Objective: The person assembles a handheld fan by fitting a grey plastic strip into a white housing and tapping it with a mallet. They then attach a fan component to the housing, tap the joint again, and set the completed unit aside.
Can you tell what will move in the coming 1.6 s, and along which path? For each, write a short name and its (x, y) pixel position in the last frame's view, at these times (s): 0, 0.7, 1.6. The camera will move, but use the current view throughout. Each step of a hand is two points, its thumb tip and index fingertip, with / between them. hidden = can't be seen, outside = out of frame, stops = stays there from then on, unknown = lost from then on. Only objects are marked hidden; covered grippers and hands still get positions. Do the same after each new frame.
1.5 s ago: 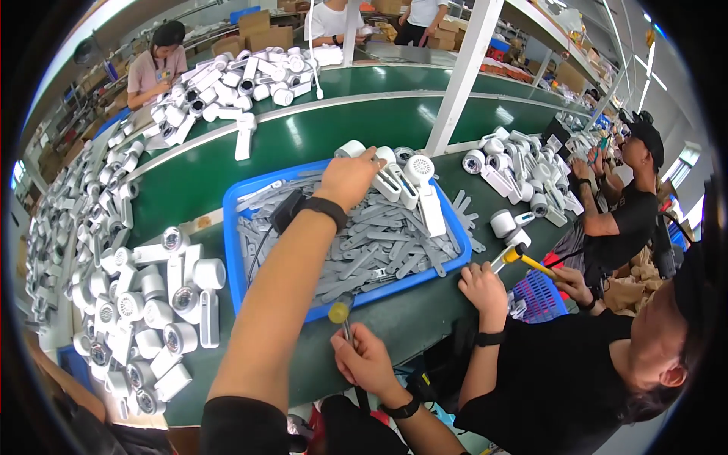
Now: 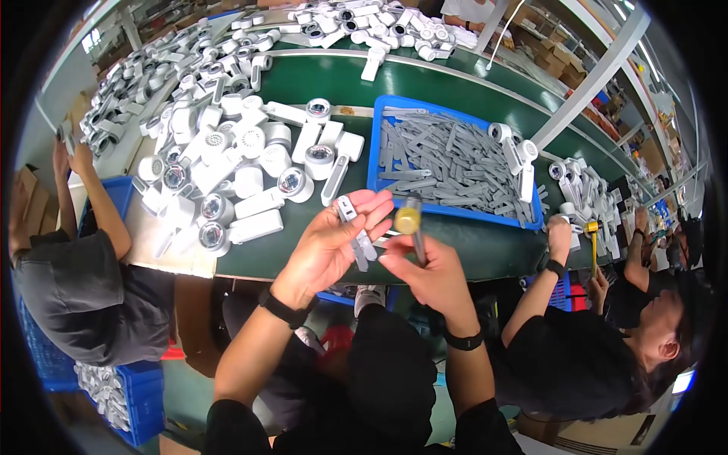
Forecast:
yellow-tipped mallet: (412, 227) (433, 227) (420, 220)
grey plastic strips: (356, 232) (384, 236) (389, 239)
left hand: (361, 212)/(372, 193) (378, 223)/(377, 219) (367, 244)/(373, 225)
right hand: (389, 252)/(387, 247) (409, 244)/(408, 242) (410, 242)/(406, 239)

